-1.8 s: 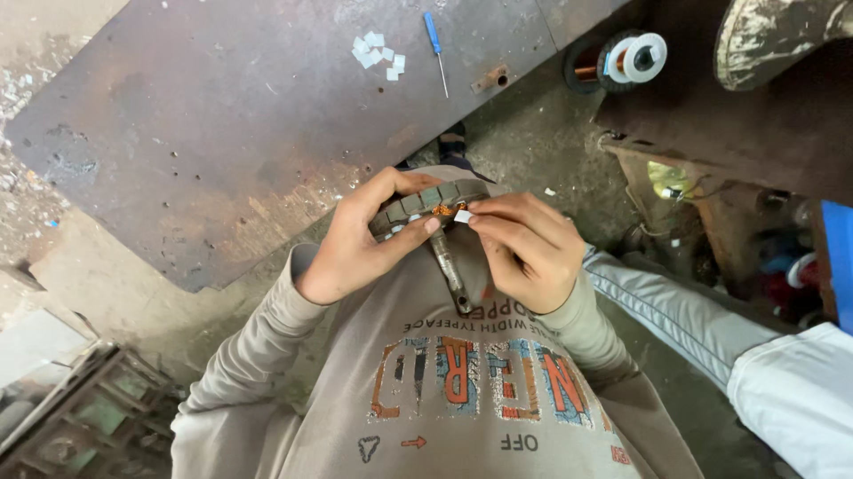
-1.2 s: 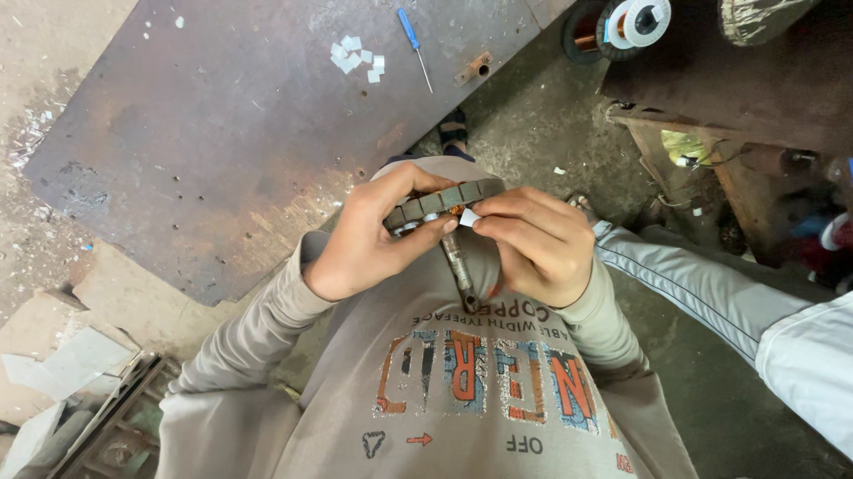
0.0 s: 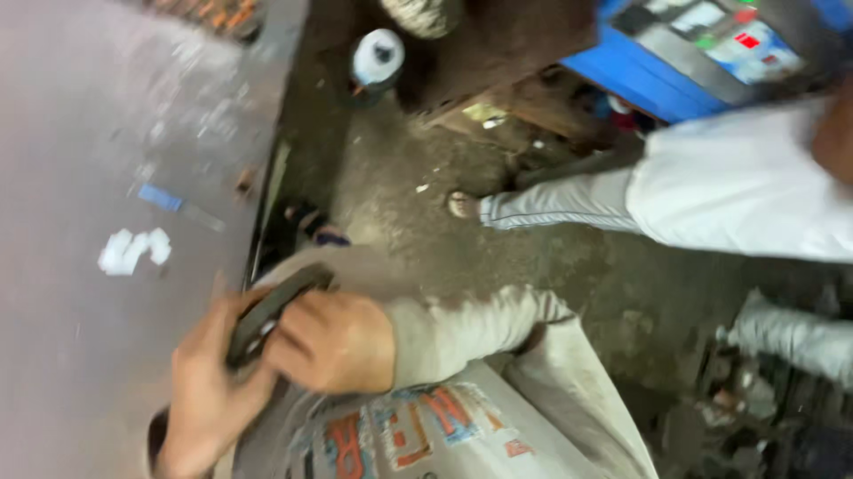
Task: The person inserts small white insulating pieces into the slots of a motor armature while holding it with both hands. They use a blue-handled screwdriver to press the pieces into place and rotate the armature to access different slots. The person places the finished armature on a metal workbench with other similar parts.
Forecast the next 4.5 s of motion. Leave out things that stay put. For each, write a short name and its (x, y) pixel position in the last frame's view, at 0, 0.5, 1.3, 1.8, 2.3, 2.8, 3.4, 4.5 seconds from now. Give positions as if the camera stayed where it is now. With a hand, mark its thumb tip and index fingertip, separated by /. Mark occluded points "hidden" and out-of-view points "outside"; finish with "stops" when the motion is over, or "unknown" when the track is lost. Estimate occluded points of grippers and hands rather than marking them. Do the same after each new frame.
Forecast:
copper-wound motor armature: (273, 314) (258, 344) (319, 334) (319, 339) (312, 325) (299, 312) (275, 321) (260, 258)
left hand: (274, 342)/(265, 294) (263, 347)/(240, 310) (358, 394)/(318, 356) (356, 392)/(319, 360) (344, 351)/(297, 324) (309, 343)/(272, 307) (247, 335)/(251, 302) (285, 325)/(218, 381)
right hand: (290, 355)/(289, 345) (311, 351)/(301, 318) (387, 412)/(374, 319) (387, 418)/(376, 327) (362, 358)/(357, 291) (330, 307)/(326, 270) (319, 280)/(310, 249) (454, 180)/(397, 132)

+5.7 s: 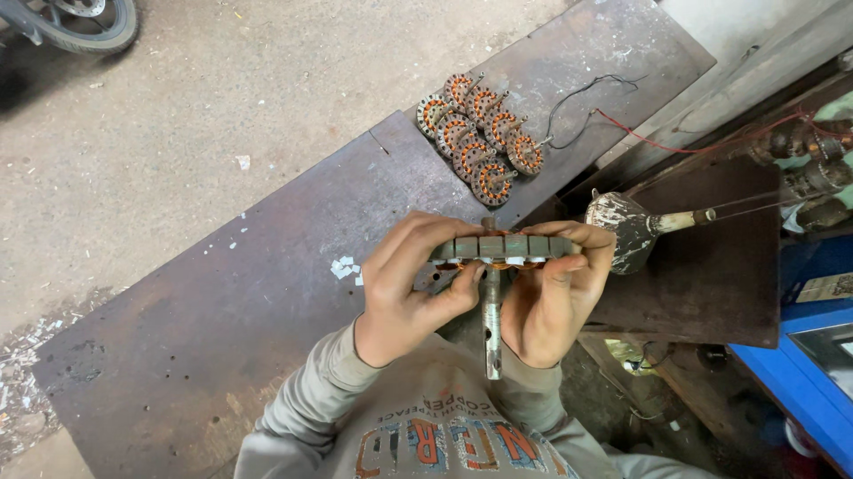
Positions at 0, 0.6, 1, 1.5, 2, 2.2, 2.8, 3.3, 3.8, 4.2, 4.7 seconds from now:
copper-wound motor armature: (498, 249) (451, 264) (431, 281) (441, 309) (448, 325) (449, 332) (439, 335) (394, 351) (383, 357) (402, 338) (452, 321)
blue-handled screwdriver: (391, 243) (391, 243) (391, 243) (391, 243) (391, 243) (391, 243) (391, 243) (392, 263) (433, 257) (447, 220) (507, 248)
left hand: (483, 260)/(468, 221) (444, 297)/(439, 255) (431, 292)/(418, 264) (442, 323)/(436, 280) (453, 377)/(451, 348) (457, 386)/(449, 353) (436, 366)/(431, 318) (405, 355)/(387, 326) (389, 357)/(377, 333) (419, 353)/(397, 334) (462, 370)/(453, 355)
right hand: (578, 262)/(568, 236) (520, 244)/(496, 241) (489, 266)/(481, 265) (436, 357)/(457, 291) (443, 392)/(475, 327) (447, 401)/(479, 337) (446, 383)/(465, 323) (383, 268)/(404, 265) (416, 249)/(425, 254) (474, 215)/(466, 221) (567, 298)/(541, 279)

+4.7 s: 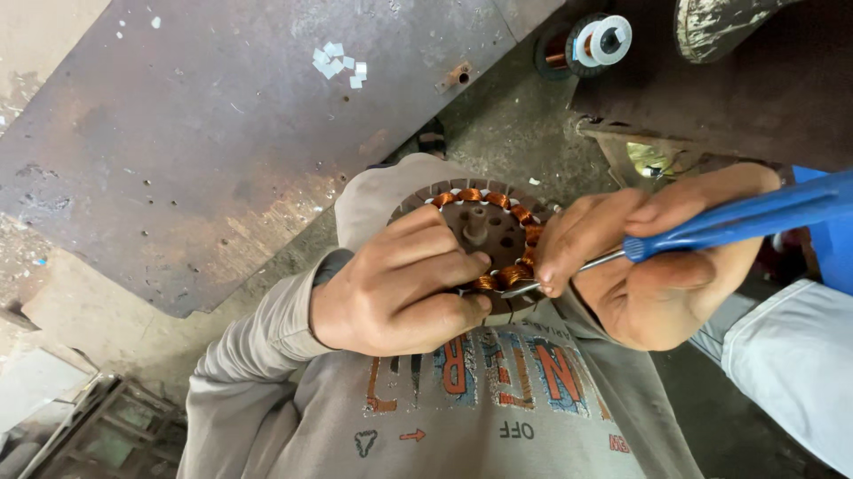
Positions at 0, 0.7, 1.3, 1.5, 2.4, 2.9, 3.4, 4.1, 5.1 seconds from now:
copper-wound motor armature: (475, 245) (472, 243) (471, 244) (471, 245) (474, 247) (474, 225) (465, 216) (445, 208) (431, 208)
blue-handled screwdriver: (666, 242) (624, 170) (605, 158) (608, 144) (594, 148) (578, 93) (507, 286) (474, 282) (613, 261)
small white insulating piece: hidden hidden hidden hidden hidden (480, 250) (478, 227) (457, 213) (546, 220)
left hand: (484, 316)/(474, 305) (481, 309)/(472, 303) (484, 310)/(473, 307) (483, 304)/(483, 302) (494, 307)/(483, 309) (472, 259)/(456, 232) (449, 240)/(449, 205) (439, 226)/(419, 201) (414, 218)/(406, 185)
right hand: (703, 275)/(651, 213) (636, 204)/(610, 148) (601, 180)/(585, 144) (618, 157)/(591, 134) (577, 170)/(574, 142) (618, 80)/(587, 72) (486, 239)/(496, 223) (475, 235)/(476, 227) (553, 221)/(574, 216)

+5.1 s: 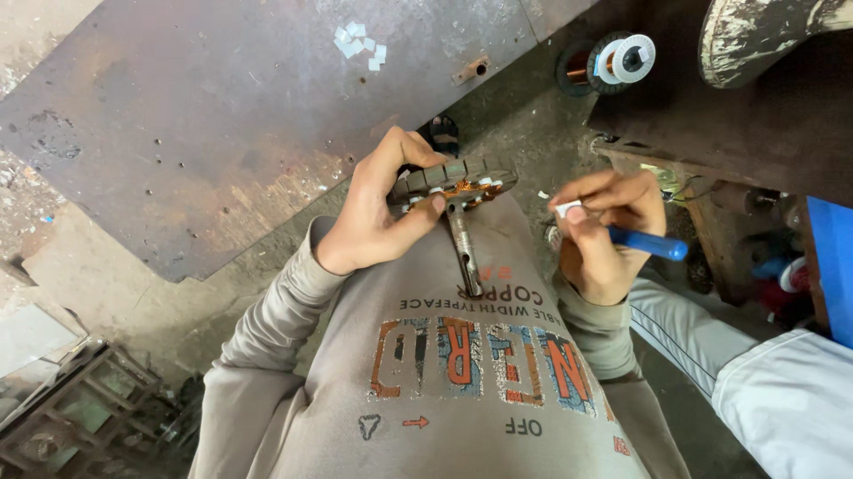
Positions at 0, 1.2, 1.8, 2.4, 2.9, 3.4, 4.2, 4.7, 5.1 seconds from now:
blue-handled screwdriver: (640, 241) (482, 112) (476, 88) (480, 89) (507, 105) (539, 176) (529, 157) (541, 129) (577, 206)
left hand: (434, 199)/(429, 163) (425, 210)/(433, 190) (427, 157)/(431, 152) (423, 137)/(450, 108) (435, 114)/(421, 96) (436, 135)/(457, 158) (434, 64)/(435, 66) (445, 180)/(449, 156) (435, 195)/(439, 167)
right hand: (575, 209)/(597, 205) (443, 130)/(435, 139) (446, 113)/(428, 111) (452, 116)/(436, 99) (465, 115)/(481, 95) (486, 162)/(514, 147) (476, 151)/(498, 136) (488, 123)/(494, 113) (516, 194)/(521, 182)

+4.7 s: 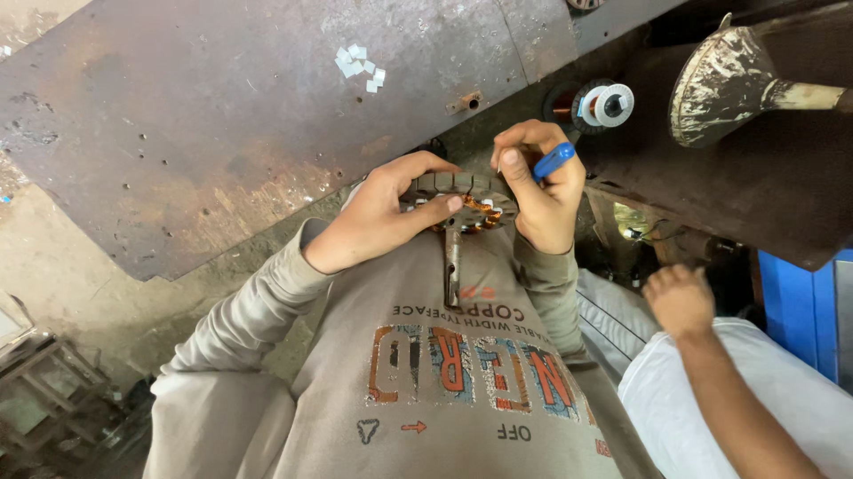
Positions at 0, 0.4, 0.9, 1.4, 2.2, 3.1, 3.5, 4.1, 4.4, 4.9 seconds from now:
copper-wound motor armature: (458, 204) (454, 205) (454, 218) (463, 202) (467, 198) (472, 200) (488, 218) (503, 225) (502, 228) (487, 235)
blue-handled screwdriver: (552, 162) (577, 237) (536, 282) (550, 255) (517, 270) (458, 275) (538, 261) (563, 312) (554, 325) (540, 331)
small white insulating piece: hidden hidden hidden (503, 217) (479, 215) (488, 212) (488, 246) hidden hidden hidden
left hand: (457, 199)/(460, 177) (444, 213)/(449, 186) (440, 208)/(436, 189) (449, 207)/(456, 180) (464, 220)/(465, 184) (462, 234)/(478, 188) (481, 254)/(480, 200) (491, 289)/(492, 240) (471, 292)/(482, 240) (460, 301)/(488, 219)
right hand: (503, 151)/(509, 142) (520, 220)/(526, 209) (497, 289)/(503, 281) (514, 227)/(526, 219) (493, 224)/(491, 216) (478, 276)/(478, 228) (480, 263)/(532, 203) (490, 306)/(545, 244) (468, 303)/(533, 257) (461, 312)/(516, 250)

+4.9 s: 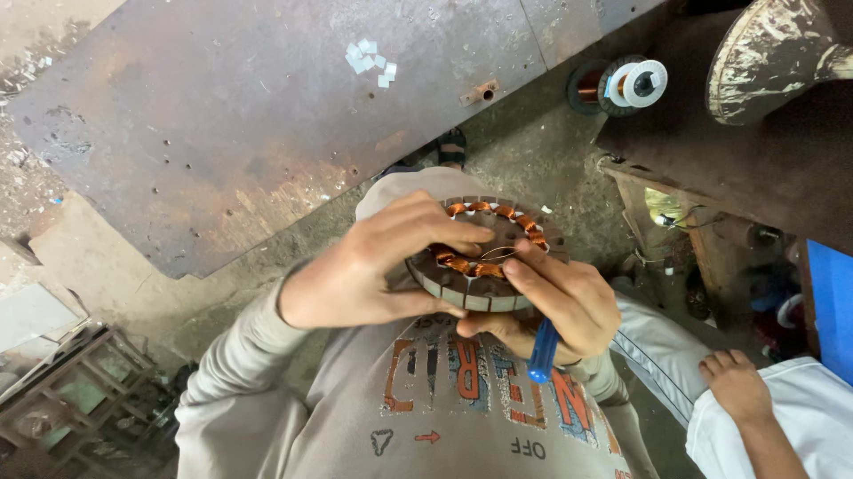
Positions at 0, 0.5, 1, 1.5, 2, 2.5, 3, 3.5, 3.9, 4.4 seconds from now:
copper-wound motor armature: (484, 253) (486, 241) (463, 206) (424, 120) (446, 67) outside outside stops
blue-handled screwdriver: (545, 346) (540, 324) (540, 230) (614, 171) (585, 192) (558, 213) (616, 101) (467, 8) outside outside
left hand: (460, 317)/(486, 235) (470, 222)/(464, 212) (467, 246)/(464, 190) (414, 128)/(400, 120) (435, 65)/(428, 50) outside (414, 1)/outside (416, 76)/(418, 7) outside outside
right hand: (465, 324)/(519, 262) (669, 371)/(657, 356) (647, 342)/(640, 332) (646, 335)/(641, 327) (658, 323)/(654, 318) (669, 315)/(667, 303) (593, 67)/(588, 85) outside outside outside

